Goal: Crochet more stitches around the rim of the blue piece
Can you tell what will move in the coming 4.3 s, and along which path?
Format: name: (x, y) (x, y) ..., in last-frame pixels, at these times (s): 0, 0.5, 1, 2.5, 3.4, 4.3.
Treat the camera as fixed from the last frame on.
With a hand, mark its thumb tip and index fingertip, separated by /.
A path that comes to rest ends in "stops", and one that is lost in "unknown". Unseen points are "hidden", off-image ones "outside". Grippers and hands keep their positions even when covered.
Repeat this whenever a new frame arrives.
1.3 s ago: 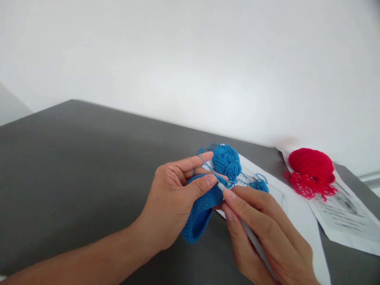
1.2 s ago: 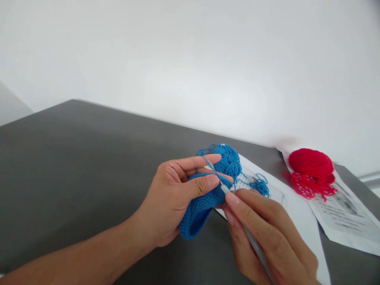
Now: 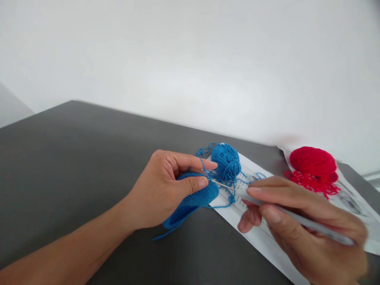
blue crocheted piece: (191, 199) (198, 194) (198, 198) (187, 201) (181, 204) (181, 208)
grey-handled crochet hook: (279, 211) (246, 202) (244, 210) (275, 216) (281, 222) (284, 225)
left hand: (215, 179)/(219, 169) (214, 178)/(219, 163) (215, 175)/(216, 167) (214, 181)/(213, 169) (215, 192)/(213, 187) (218, 197)/(209, 194)
right hand: (259, 203)/(250, 190) (232, 192)/(224, 182) (227, 200)/(222, 186) (249, 212)/(243, 203) (257, 215)/(247, 213) (257, 219)/(251, 220)

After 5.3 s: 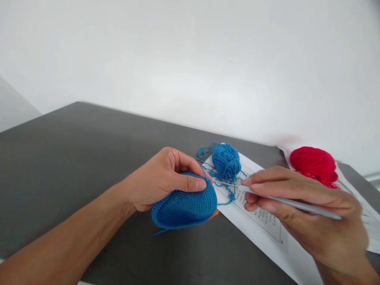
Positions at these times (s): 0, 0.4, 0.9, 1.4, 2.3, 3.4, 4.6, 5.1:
blue crocheted piece: (185, 203) (187, 202) (197, 206) (199, 208) (198, 207) (205, 198) (194, 196) (197, 192)
grey-handled crochet hook: (276, 199) (273, 192) (246, 182) (250, 182) (264, 194) (246, 197) (236, 211) (240, 205)
left hand: (219, 190)/(209, 187) (216, 189)/(211, 189) (229, 186)/(218, 190) (223, 188)/(223, 178) (217, 180)/(220, 167) (217, 173)/(216, 155) (223, 166)/(214, 140) (223, 163)/(209, 136)
right hand: (254, 201)/(253, 192) (269, 192)/(257, 180) (246, 177)/(238, 174) (248, 178)/(241, 171) (242, 189)/(242, 184) (227, 191)/(222, 181) (229, 212)/(215, 204) (232, 210)/(224, 196)

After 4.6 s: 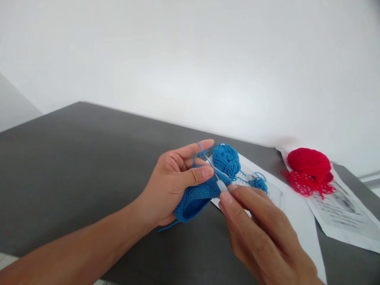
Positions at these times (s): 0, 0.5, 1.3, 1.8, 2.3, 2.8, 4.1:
blue crocheted piece: (197, 196) (199, 192) (193, 188) (193, 180) (202, 181) (201, 193) (188, 200)
grey-handled crochet hook: (236, 209) (239, 204) (244, 205) (253, 207) (241, 183) (234, 209) (272, 207)
left hand: (224, 168)/(215, 142) (224, 165)/(210, 139) (225, 167)/(208, 139) (209, 168)/(211, 143) (213, 167)/(207, 142) (229, 173)/(217, 144) (213, 187)/(219, 170)
right hand: (228, 210)/(216, 202) (232, 209)/(224, 195) (245, 209)/(223, 198) (241, 202)/(230, 196) (236, 178)/(232, 173) (222, 203)/(223, 187) (253, 207)/(247, 194)

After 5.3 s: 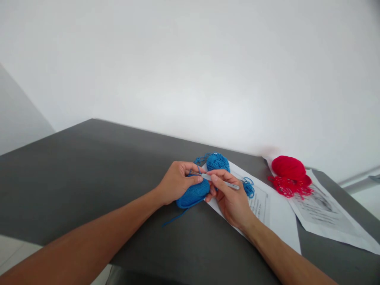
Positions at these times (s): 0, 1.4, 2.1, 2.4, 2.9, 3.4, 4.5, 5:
blue crocheted piece: (194, 193) (194, 201) (199, 195) (205, 189) (208, 191) (205, 194) (214, 192) (214, 187)
grey-handled crochet hook: (216, 180) (212, 180) (214, 174) (213, 168) (220, 170) (219, 172) (219, 174) (214, 165)
left hand: (206, 179)/(205, 176) (206, 184)/(201, 171) (203, 177)/(198, 166) (205, 172)/(201, 164) (208, 172)/(209, 179) (207, 175)/(207, 183) (205, 178)/(198, 190) (203, 173)/(196, 187)

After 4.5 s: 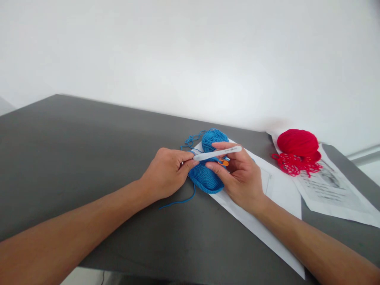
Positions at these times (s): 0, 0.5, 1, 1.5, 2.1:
blue crocheted piece: (205, 177) (206, 170) (207, 169) (210, 176) (208, 175)
grey-handled crochet hook: (213, 154) (207, 143) (208, 145) (211, 152) (211, 152)
left hand: (195, 160)/(186, 175) (192, 154)/(183, 172) (194, 154)/(186, 174) (199, 161)/(191, 180) (200, 162)/(193, 179)
right hand: (206, 163)/(213, 155) (196, 183)/(201, 155) (200, 173)/(206, 153) (207, 163)/(204, 163) (206, 163)/(199, 159)

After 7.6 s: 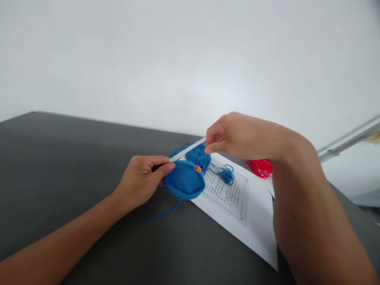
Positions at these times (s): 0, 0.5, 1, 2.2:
left hand: (176, 165)/(174, 177) (175, 166)/(170, 179) (175, 166)/(165, 183) (174, 165)/(165, 183)
right hand: (209, 151)/(217, 156) (210, 153)/(215, 157) (206, 152)/(218, 157) (202, 155)/(202, 152)

